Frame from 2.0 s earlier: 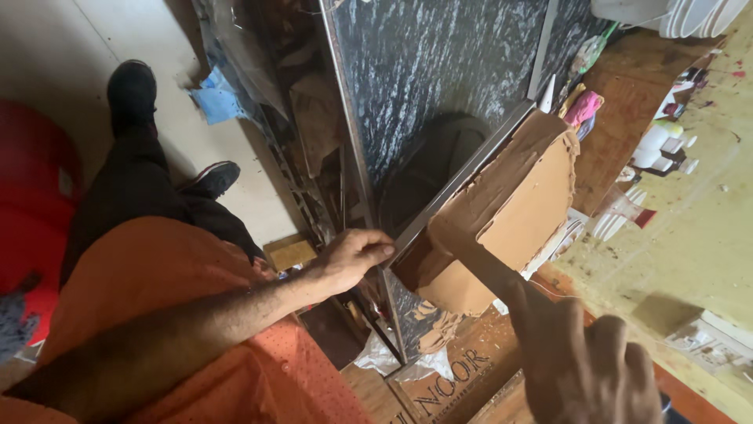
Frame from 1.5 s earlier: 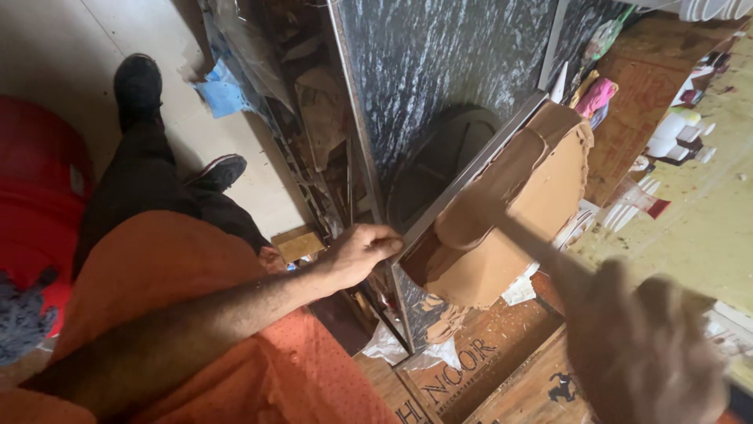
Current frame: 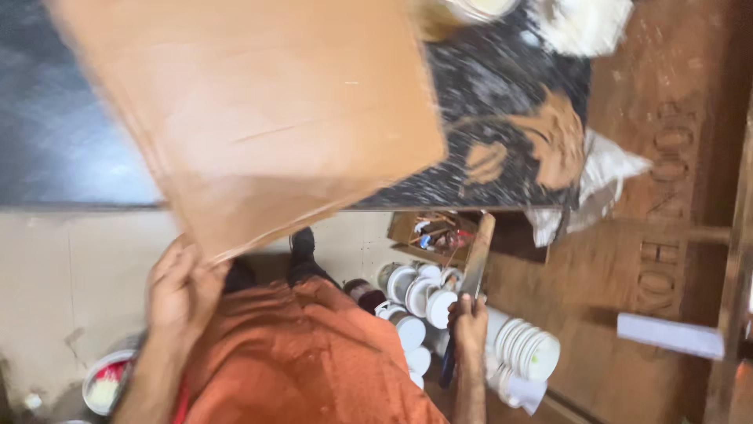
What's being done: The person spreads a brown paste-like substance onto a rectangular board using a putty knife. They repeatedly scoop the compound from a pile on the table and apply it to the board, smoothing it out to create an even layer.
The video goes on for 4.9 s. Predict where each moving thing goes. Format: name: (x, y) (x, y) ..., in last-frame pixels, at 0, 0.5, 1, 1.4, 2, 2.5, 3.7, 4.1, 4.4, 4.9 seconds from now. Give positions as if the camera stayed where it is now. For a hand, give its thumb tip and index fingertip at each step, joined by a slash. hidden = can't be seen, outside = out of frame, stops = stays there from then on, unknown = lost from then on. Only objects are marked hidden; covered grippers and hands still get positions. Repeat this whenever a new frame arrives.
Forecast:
rectangular brown frosted cake on a board: (259, 94) (251, 114) (251, 113) (253, 101) (300, 98) (314, 111) (317, 92) (325, 88) (310, 107) (328, 116)
blue-handled spatula: (469, 289) (541, 215) (513, 189) (498, 190) (497, 219) (394, 201) (204, 202) (281, 240) (398, 266) (499, 279)
left hand: (191, 254)/(200, 239) (216, 257)/(217, 242) (226, 267)/(228, 258) (223, 251)/(227, 244) (248, 250)/(256, 242) (251, 257)/(257, 255) (227, 223)/(243, 211) (190, 205)/(218, 194) (152, 218)/(176, 209) (215, 243)/(225, 227)
right hand: (467, 294)/(461, 298) (535, 232)/(542, 220) (510, 214)/(515, 199) (494, 219)/(498, 200) (496, 235)/(491, 224) (464, 220)/(410, 197) (279, 248)/(226, 232) (335, 258)/(282, 241) (451, 268)/(403, 246) (490, 287)/(498, 275)

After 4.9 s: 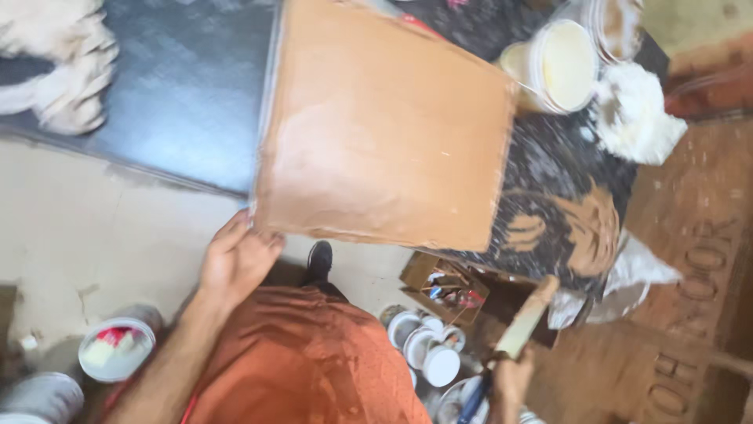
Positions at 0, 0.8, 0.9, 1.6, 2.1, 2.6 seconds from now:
rectangular brown frosted cake on a board: (382, 130) (433, 158) (438, 160) (416, 162) (444, 136) (444, 136)
blue-handled spatula: (512, 342) (558, 285) (538, 269) (538, 263) (572, 262) (567, 261)
left hand: (242, 220)/(255, 208) (334, 288)/(332, 270) (344, 290)/(338, 275) (377, 293)/(367, 257) (360, 277)/(356, 247) (327, 268)/(323, 251)
right hand: (500, 348)/(511, 338) (520, 295)/(538, 283) (500, 290)/(514, 276) (503, 286)/(517, 268) (540, 271)/(548, 260) (523, 281)/(532, 262)

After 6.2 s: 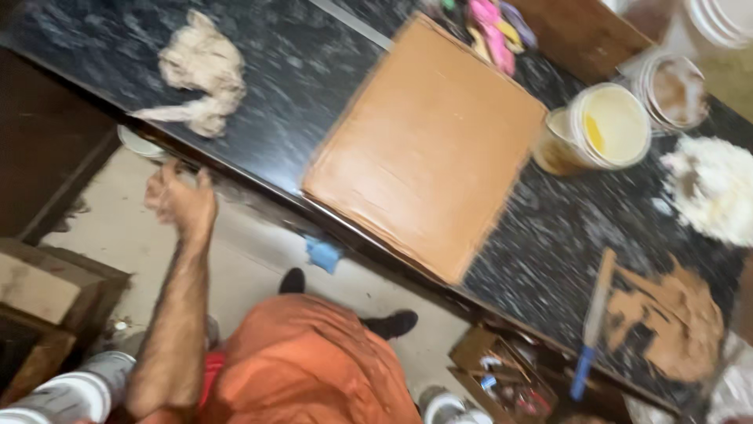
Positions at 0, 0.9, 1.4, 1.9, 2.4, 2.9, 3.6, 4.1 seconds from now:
long steel knife with dark handle: hidden (178, 140) (190, 196) (263, 203) (269, 311) (681, 356) outside outside
stained beige cloth rag: (200, 77) (272, 210) (188, 117) (196, 55) stops
left hand: (206, 177)/(174, 163) (232, 203)/(223, 180) (172, 98)/(172, 91) outside (162, 246)/(160, 255) (89, 226)/(134, 223) outside outside
right hand: (546, 406)/(552, 397) (234, 237)/(236, 218) (211, 256)/(228, 259) (333, 323)/(322, 284) (362, 357)/(344, 354) (641, 392)/(621, 380) (540, 0)/outside outside

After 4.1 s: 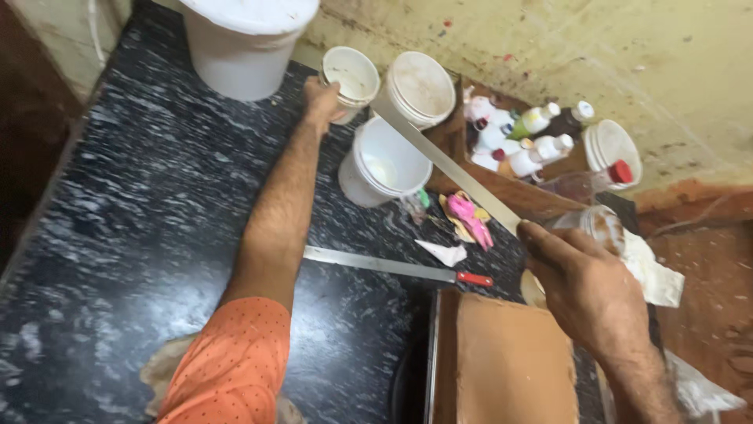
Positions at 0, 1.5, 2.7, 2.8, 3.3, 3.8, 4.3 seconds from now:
long steel knife with dark handle: (465, 183) outside outside outside outside outside outside
left hand: (341, 82)/(325, 75) (169, 387)/(167, 388) outside outside outside outside outside
right hand: (534, 263)/(528, 228) outside outside outside outside outside outside

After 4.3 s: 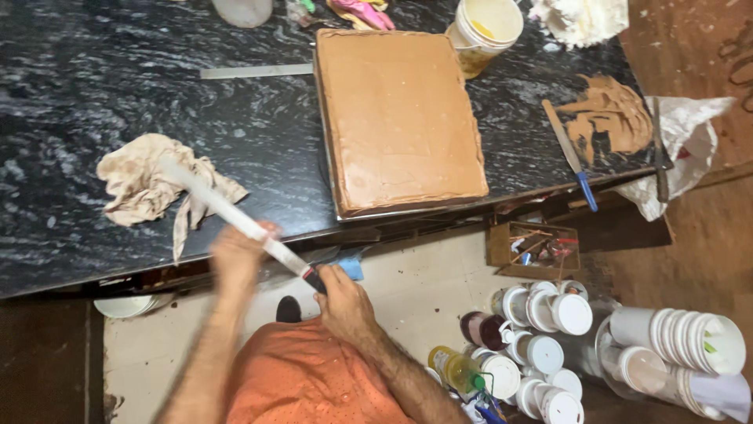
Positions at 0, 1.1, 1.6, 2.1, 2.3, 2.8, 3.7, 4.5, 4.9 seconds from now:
long steel knife with dark handle: (249, 227) (297, 212) (240, 258) (244, 247) (230, 209) (224, 257) (575, 138) (514, 104) (520, 115)
stained beige cloth rag: (162, 183) (228, 224) (206, 203) (168, 210) (269, 253) (162, 206) (496, 93) stops
left hand: (263, 233)/(263, 224) (196, 206)/(213, 195) (185, 199)/(192, 193) (148, 192)/(163, 190) (261, 248)/(255, 231) (150, 194)/(149, 188) (316, 241)/(349, 232) (390, 237)/(399, 218) (375, 244)/(390, 221)
right hand: (318, 294)/(319, 271) (320, 279)/(318, 287) (267, 294)/(282, 290) (306, 310)/(317, 310) (275, 280)/(281, 275) (259, 303)/(276, 296) (584, 214)/(588, 171) (540, 151)/(537, 132) (546, 160)/(542, 140)

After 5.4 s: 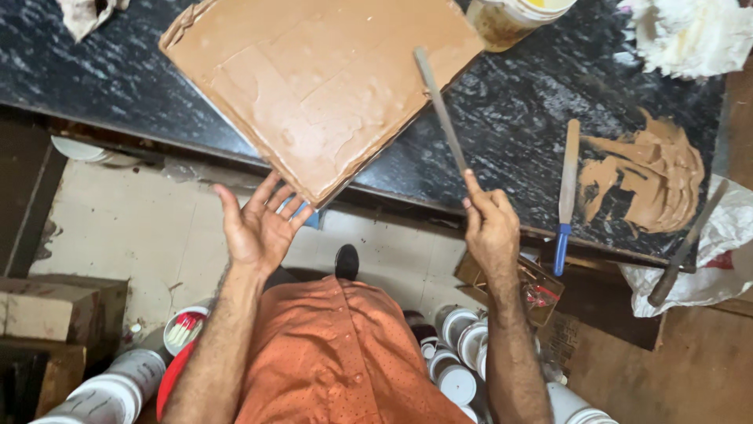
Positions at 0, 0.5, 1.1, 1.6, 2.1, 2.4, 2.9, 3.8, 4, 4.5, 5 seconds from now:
rectangular brown frosted cake on a board: (320, 65) (327, 68) (335, 76) (316, 48) (321, 59) (322, 51) (337, 57) (314, 74) (328, 74) (312, 59) (326, 65)
long steel knife with dark handle: (447, 127) (278, 174) (508, 197) (491, 134) (402, 155) (337, 142) (484, 195) (440, 166) (358, 179) (512, 141) (505, 159)
left hand: (213, 190)/(283, 170) (207, 186)/(278, 168) (248, 185)/(303, 163) (230, 164)/(290, 147) (242, 163)/(299, 143) (240, 163)/(296, 145) (172, 166)/(246, 145) (189, 167)/(259, 153) (203, 159)/(267, 145) (120, 142)/(197, 126) (239, 183)/(295, 168)
right hand: (466, 201)/(466, 173) (352, 245)/(340, 216) (494, 245)/(508, 217) (494, 210)/(505, 182) (434, 234)/(432, 207) (392, 233)/(386, 201) (472, 228)/(481, 227) (439, 240)/(446, 214) (384, 263)/(383, 245) (480, 215)/(495, 189) (480, 229)/(496, 206)

